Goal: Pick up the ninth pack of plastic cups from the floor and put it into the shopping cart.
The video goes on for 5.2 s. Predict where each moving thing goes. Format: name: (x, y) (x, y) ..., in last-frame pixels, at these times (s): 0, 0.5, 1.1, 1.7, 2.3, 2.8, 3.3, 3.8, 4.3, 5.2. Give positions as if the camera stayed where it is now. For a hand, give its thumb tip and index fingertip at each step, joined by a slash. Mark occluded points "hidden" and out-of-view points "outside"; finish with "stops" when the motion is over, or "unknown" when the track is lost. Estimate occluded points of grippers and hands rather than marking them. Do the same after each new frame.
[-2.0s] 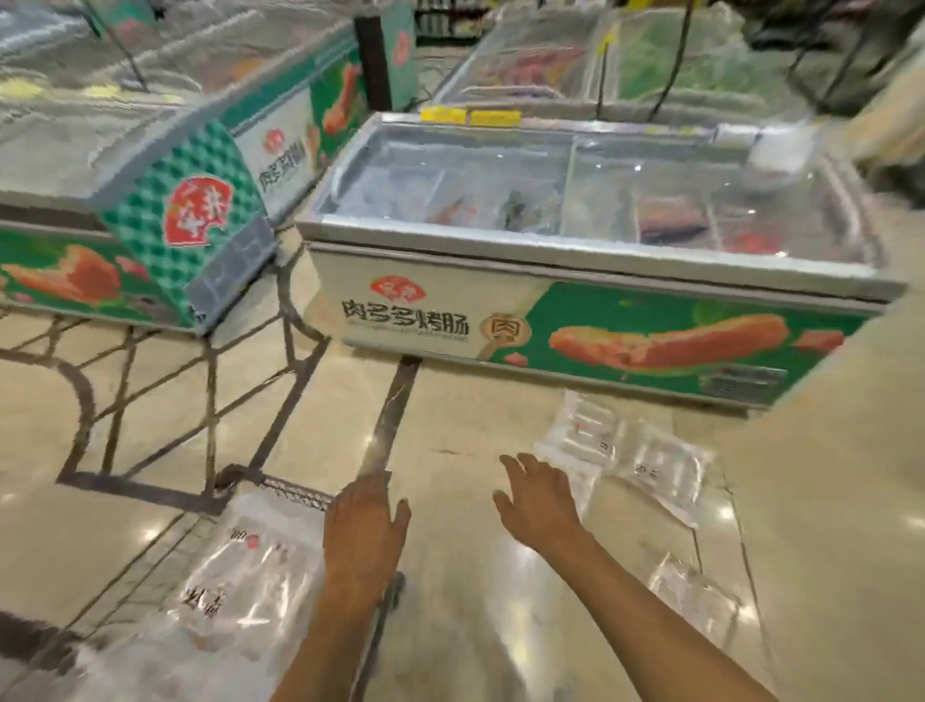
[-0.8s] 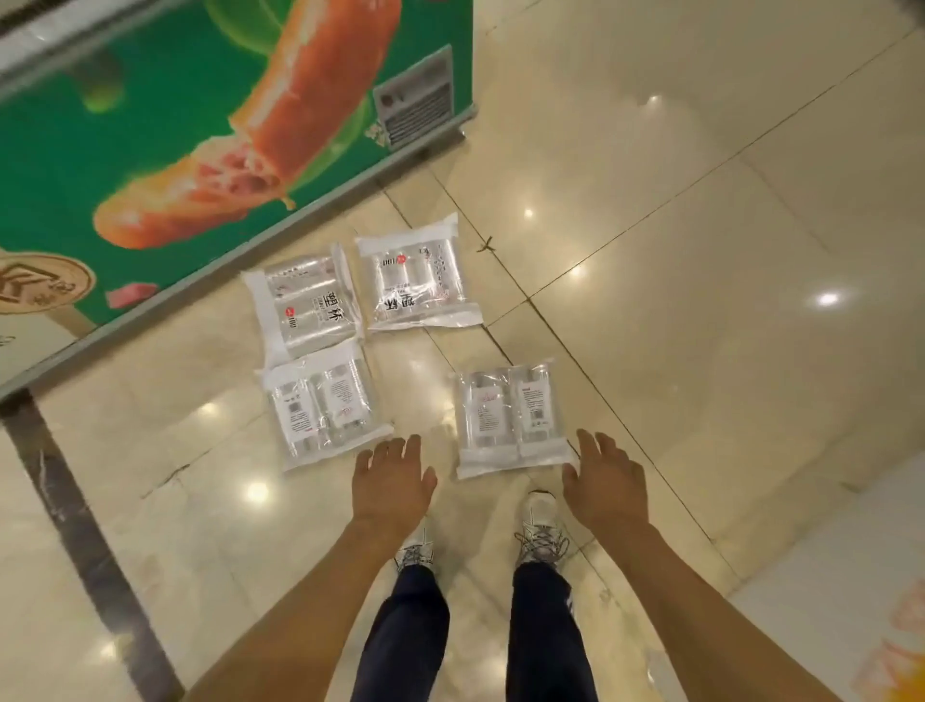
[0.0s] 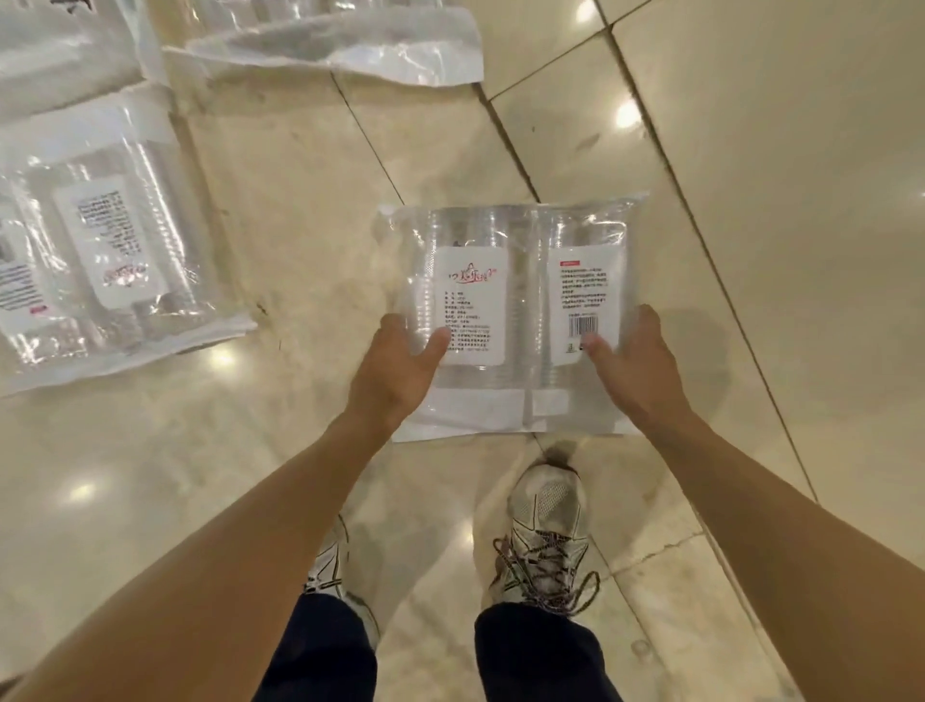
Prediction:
clear pack of plastic cups, barcode label: (517, 318) (342, 207) hidden hidden hidden hidden hidden hidden hidden hidden
left hand: (445, 326)/(411, 331) outside/(71, 199) unknown
right hand: (587, 337)/(624, 320) (508, 127)/(582, 162) unknown

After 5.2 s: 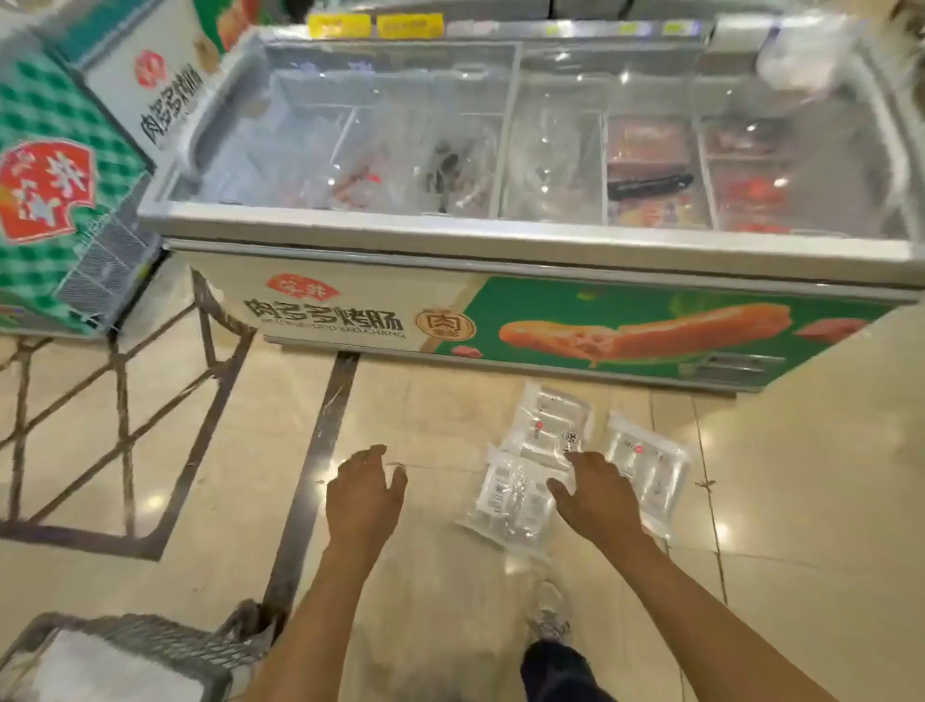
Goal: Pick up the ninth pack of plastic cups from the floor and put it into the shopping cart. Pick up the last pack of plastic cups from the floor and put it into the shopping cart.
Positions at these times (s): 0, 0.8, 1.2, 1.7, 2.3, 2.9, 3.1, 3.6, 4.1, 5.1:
clear pack of plastic cups, barcode label: (516, 499) (516, 499) (516, 499) (489, 462) (375, 358) outside outside outside outside outside
left hand: (399, 467)/(383, 451) (477, 488)/(465, 482) (492, 492)/(477, 490) (460, 460)/(445, 460) (316, 375)/(303, 387) outside outside outside outside outside
right hand: (551, 479)/(566, 455) (544, 517)/(560, 513) (533, 518)/(554, 519) (511, 468)/(532, 470) (421, 349)/(444, 332) (55, 462)/(60, 418) outside outside outside outside

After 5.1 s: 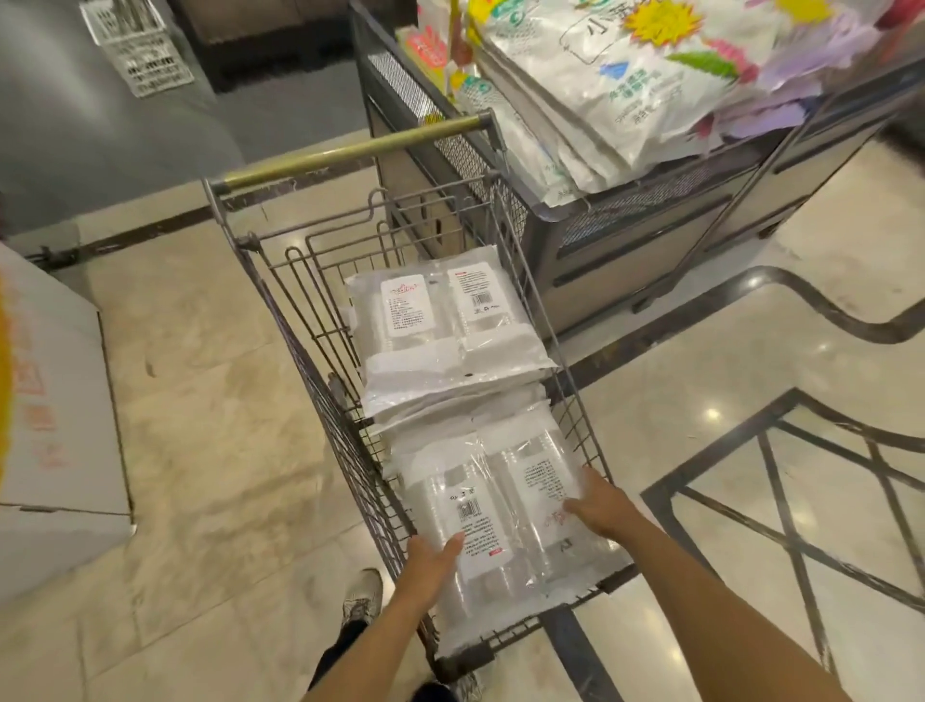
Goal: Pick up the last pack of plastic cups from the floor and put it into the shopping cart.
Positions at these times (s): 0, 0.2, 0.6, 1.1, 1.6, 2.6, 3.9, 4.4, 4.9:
left hand: (464, 527)/(437, 540) (465, 507)/(432, 474) (584, 467)/(596, 434) outside outside outside outside outside unknown
right hand: (565, 510)/(569, 479) (589, 492)/(602, 468) (712, 565)/(742, 546) outside outside outside outside unknown

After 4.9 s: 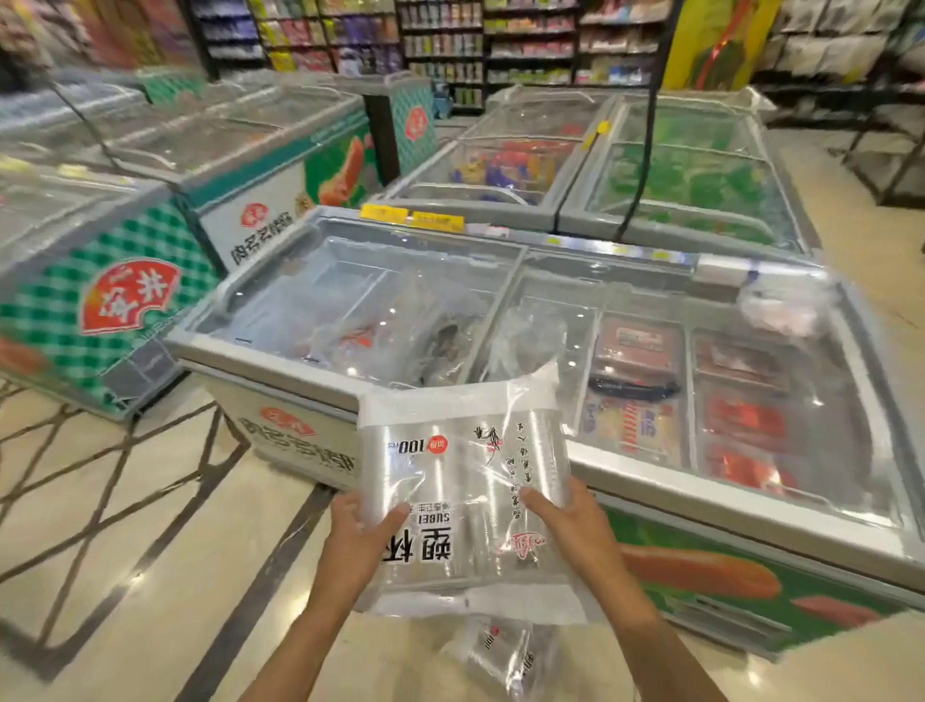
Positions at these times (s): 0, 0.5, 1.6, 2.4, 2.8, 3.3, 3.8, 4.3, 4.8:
clear pack of plastic cups, black lettering: (465, 499) (108, 570) outside outside outside outside stops
left hand: (413, 504)/(373, 497) outside outside outside outside outside outside (237, 590)/(241, 561) (386, 600)/(378, 576)
right hand: (520, 493)/(536, 484) (145, 528)/(187, 489) outside outside outside outside (106, 558)/(158, 525) (386, 606)/(423, 562) (519, 595)/(543, 572)

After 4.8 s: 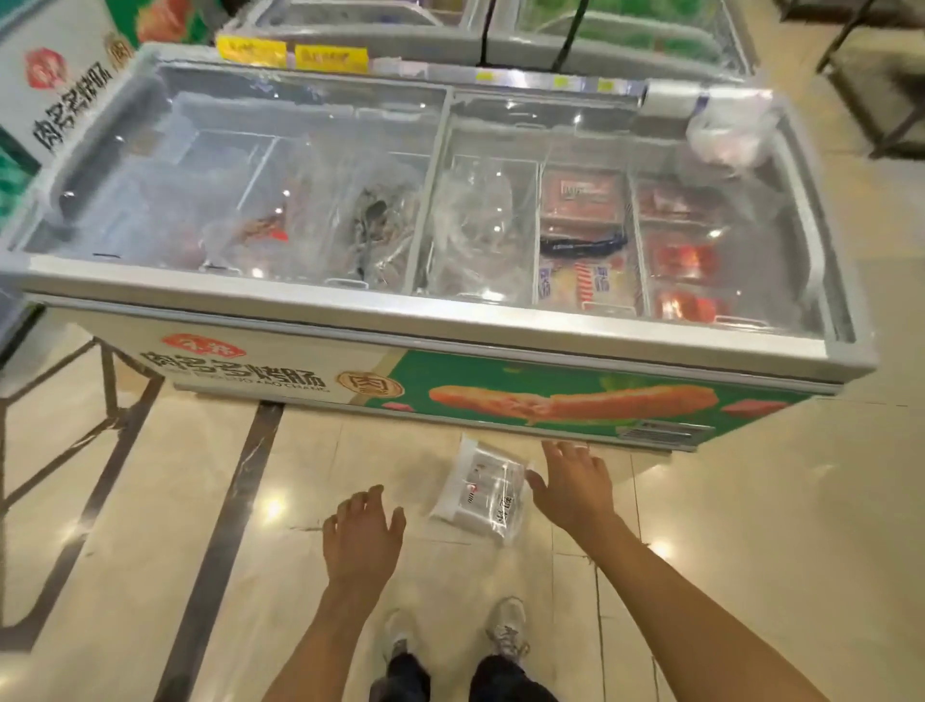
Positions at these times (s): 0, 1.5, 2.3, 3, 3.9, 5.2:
clear pack of plastic cups, black lettering: (481, 491) (479, 496) (298, 502) outside outside outside
left hand: (397, 508)/(380, 487) (468, 510)/(456, 526) (251, 542)/(236, 564) outside outside outside
right hand: (530, 471)/(546, 443) (495, 471)/(501, 460) (315, 458)/(333, 443) outside outside outside

